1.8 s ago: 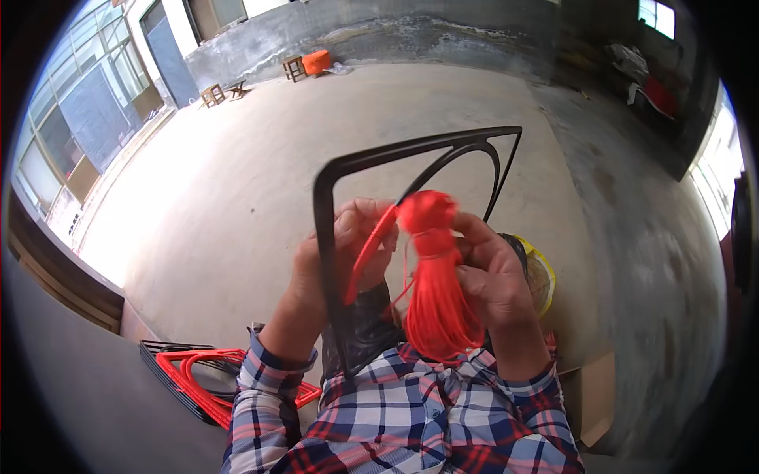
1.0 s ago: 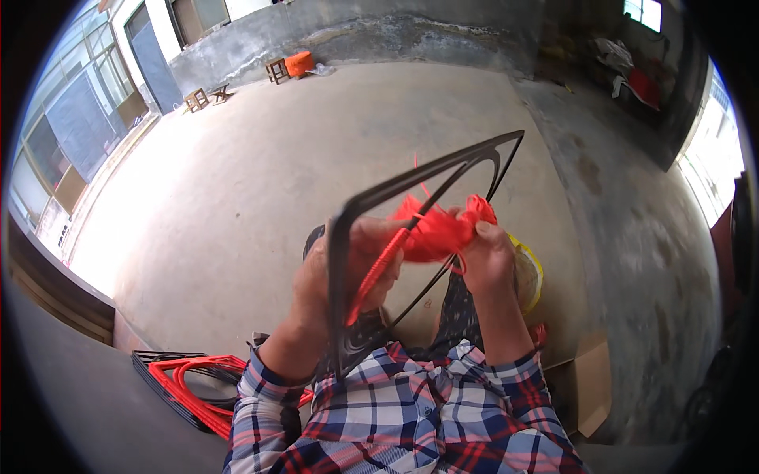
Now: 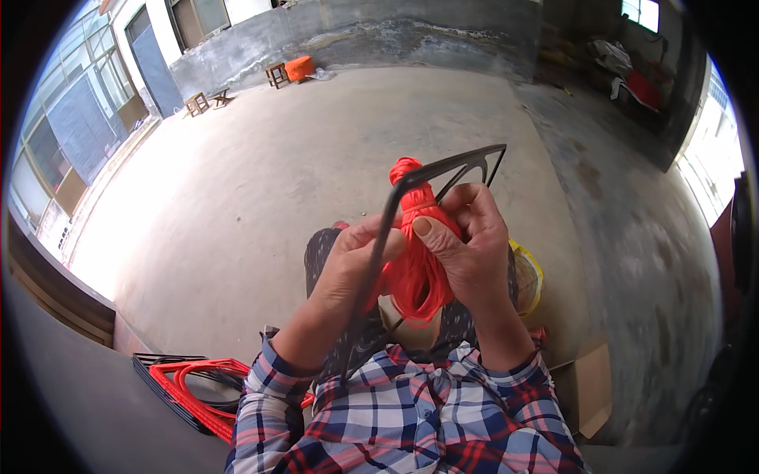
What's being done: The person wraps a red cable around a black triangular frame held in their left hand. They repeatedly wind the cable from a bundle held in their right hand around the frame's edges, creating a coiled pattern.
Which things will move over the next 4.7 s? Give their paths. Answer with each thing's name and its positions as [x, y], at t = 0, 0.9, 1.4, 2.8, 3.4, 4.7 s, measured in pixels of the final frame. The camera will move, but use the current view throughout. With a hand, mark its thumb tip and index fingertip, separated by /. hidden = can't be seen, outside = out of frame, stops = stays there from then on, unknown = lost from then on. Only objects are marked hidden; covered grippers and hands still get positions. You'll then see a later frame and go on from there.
black metal frame with inner ring: [417, 231] [412, 247] [395, 239] [422, 249] [388, 245] [448, 275]
bundle of red cord: [417, 243] [488, 264] [462, 242] [491, 231] [473, 289] [451, 259]
left hand: [397, 218]/[414, 207] [358, 221]/[400, 230] [359, 220]/[378, 203] [389, 245]/[415, 224] [356, 233]/[373, 199] [430, 269]/[424, 240]
right hand: [419, 224]/[434, 198] [536, 232]/[504, 225] [493, 219]/[471, 204] [521, 225]/[499, 208] [528, 255]/[478, 246] [472, 202]/[428, 192]

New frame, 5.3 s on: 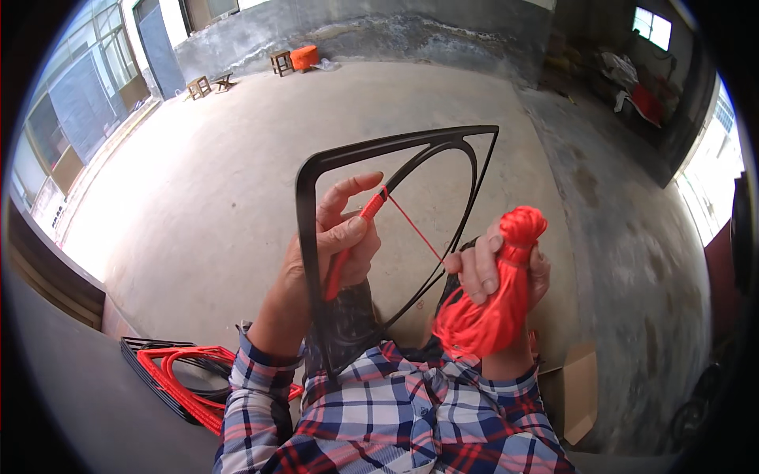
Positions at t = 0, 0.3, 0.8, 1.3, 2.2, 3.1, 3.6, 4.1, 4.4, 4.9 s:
black metal frame with inner ring: [394, 237] [390, 235] [387, 267] [401, 305] [395, 225] [393, 226] [450, 269] [399, 234] [367, 228] [391, 228]
bundle of red cord: [496, 290] [513, 246] [416, 235] [456, 252] [429, 282] [422, 280] [444, 281] [495, 260] [513, 296] [417, 271]
left hand: [359, 214]/[375, 192] [349, 216]/[368, 187] [407, 211]/[424, 205] [422, 200]/[442, 196] [367, 212]/[383, 179] [342, 204]/[377, 192] [414, 239]/[445, 228] [357, 206]/[389, 199] [330, 198]/[344, 174] [307, 195]/[369, 197]
right hand: [544, 248]/[500, 241] [544, 205]/[523, 193] [432, 206]/[442, 177] [441, 172]/[393, 170] [468, 289]/[429, 236] [422, 262]/[411, 195] [465, 199]/[401, 203] [549, 215]/[517, 213] [569, 244]/[519, 255] [423, 252]/[412, 196]

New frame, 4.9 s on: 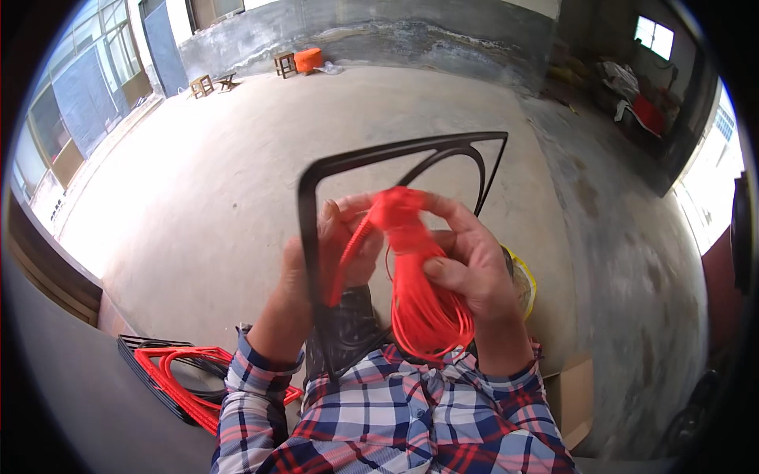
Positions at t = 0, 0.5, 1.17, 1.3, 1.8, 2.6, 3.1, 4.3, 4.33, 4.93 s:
black metal frame with inner ring: [397, 237] [452, 281] [380, 242] [376, 242] [371, 232] [379, 229] [381, 230] [458, 265] [467, 275] [395, 245]
bundle of red cord: [421, 278] [438, 284] [525, 310] [503, 323] [481, 310] [477, 315] [473, 320] [436, 290] [447, 293] [506, 289]
left hand: [318, 204]/[376, 206] [400, 245]/[416, 223] [343, 211]/[368, 194] [341, 211]/[363, 186] [323, 180]/[331, 233] [328, 193]/[361, 213] [340, 193]/[354, 230] [406, 263]/[433, 245] [412, 268]/[437, 246] [369, 217]/[382, 195]
right hand: [428, 260]/[417, 206] [466, 219]/[407, 221] [581, 281]/[545, 272] [555, 288]/[514, 287] [522, 268]/[479, 272] [504, 284]/[463, 286] [498, 292]/[455, 289] [476, 225]/[427, 222] [480, 224]/[427, 220] [568, 276]/[518, 260]

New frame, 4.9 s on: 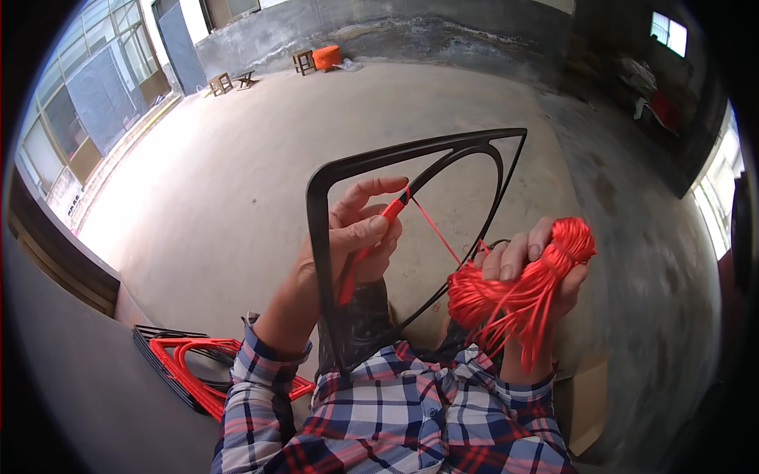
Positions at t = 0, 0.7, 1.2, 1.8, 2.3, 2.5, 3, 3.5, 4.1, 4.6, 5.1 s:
black metal frame with inner ring: [409, 237] [435, 230] [481, 277] [424, 240] [408, 236] [431, 243] [498, 285] [427, 239] [382, 227] [443, 234] [459, 243]
bundle of red cord: [522, 284] [435, 239] [471, 274] [539, 267] [475, 246] [456, 283] [473, 279] [532, 269] [528, 238] [442, 243] [469, 206]
left hand: [382, 208]/[397, 187] [421, 215]/[442, 204] [415, 236]/[456, 244] [395, 214]/[415, 200] [371, 204]/[397, 190] [392, 212]/[424, 203] [433, 274]/[468, 248] [399, 214]/[423, 201] [345, 197]/[369, 180] [427, 221]/[446, 215] [390, 208]/[459, 219]
right hand: [585, 272]/[534, 254] [446, 225]/[452, 185] [494, 210]/[441, 195] [573, 237]/[547, 228] [504, 230]/[484, 201] [460, 252]/[455, 205] [504, 217]/[468, 215] [571, 230]/[545, 226] [557, 219]/[537, 199] [481, 211]/[470, 202] [516, 219]/[492, 194]

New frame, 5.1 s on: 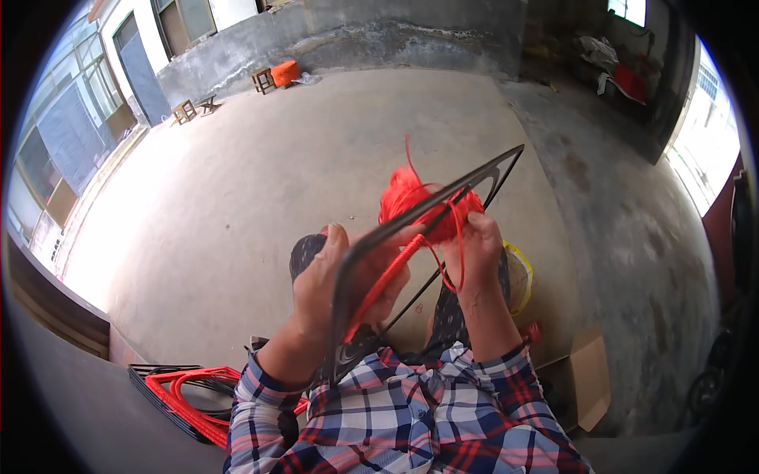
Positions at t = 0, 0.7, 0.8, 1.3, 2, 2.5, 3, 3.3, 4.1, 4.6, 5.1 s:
black metal frame with inner ring: [413, 249] [336, 243] [330, 245] [341, 247] [417, 261] [380, 248] [322, 248] [324, 249] [376, 248] [432, 271] [371, 246]
bundle of red cord: [429, 207] [534, 347] [540, 336] [519, 272] [408, 280] [463, 267] [553, 325] [548, 322] [411, 288] [423, 278] [481, 265]
left hand: [338, 225]/[412, 224] [287, 206]/[303, 193] [283, 209]/[299, 193] [296, 212]/[314, 195] [379, 241]/[401, 230] [303, 208]/[374, 212] [275, 213]/[291, 194] [273, 217]/[288, 188] [317, 218]/[364, 206] [385, 245]/[412, 221] [308, 206]/[360, 204]
right hand: [478, 214]/[451, 193] [572, 284]/[545, 306] [582, 270]/[562, 291] [547, 242]/[527, 237] [454, 215]/[421, 217] [496, 236]/[467, 225] [588, 280]/[563, 297] [582, 284]/[551, 294] [423, 281]/[415, 223] [446, 211]/[406, 214] [525, 237]/[494, 230]

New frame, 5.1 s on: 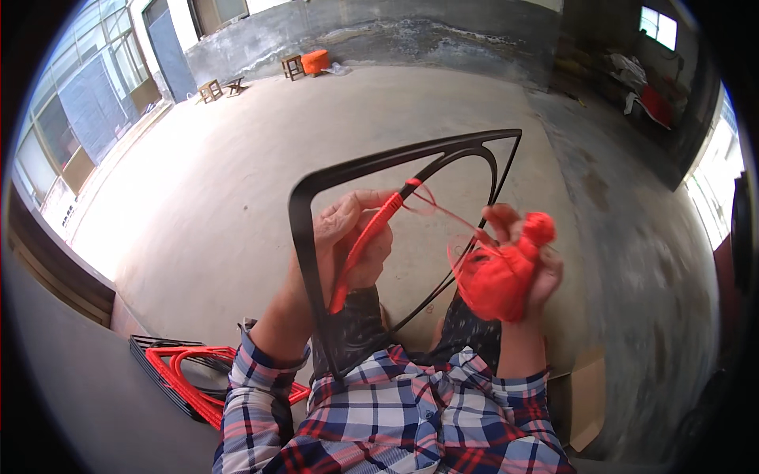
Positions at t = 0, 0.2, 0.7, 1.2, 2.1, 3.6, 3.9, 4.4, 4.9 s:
black metal frame with inner ring: [401, 239] [371, 242] [374, 237] [437, 238] [430, 243] [376, 239] [433, 230] [477, 270] [389, 237]
bundle of red cord: [504, 270] [553, 322] [486, 259] [430, 255] [521, 257] [463, 258] [420, 232] [460, 244] [534, 308]
left hand: [341, 193]/[392, 195] [336, 208]/[359, 191] [335, 207]/[365, 189] [413, 236]/[430, 207] [364, 191]/[450, 206] [338, 202]/[364, 188] [392, 202]/[427, 199] [411, 211]/[451, 198] [359, 212]/[379, 186]
right hand: [550, 246]/[520, 236] [605, 277]/[582, 286] [523, 238]/[498, 217] [475, 211]/[455, 203] [565, 225]/[541, 213] [495, 246]/[478, 221] [433, 220]/[442, 195] [492, 196]/[458, 191] [579, 309]/[550, 281]

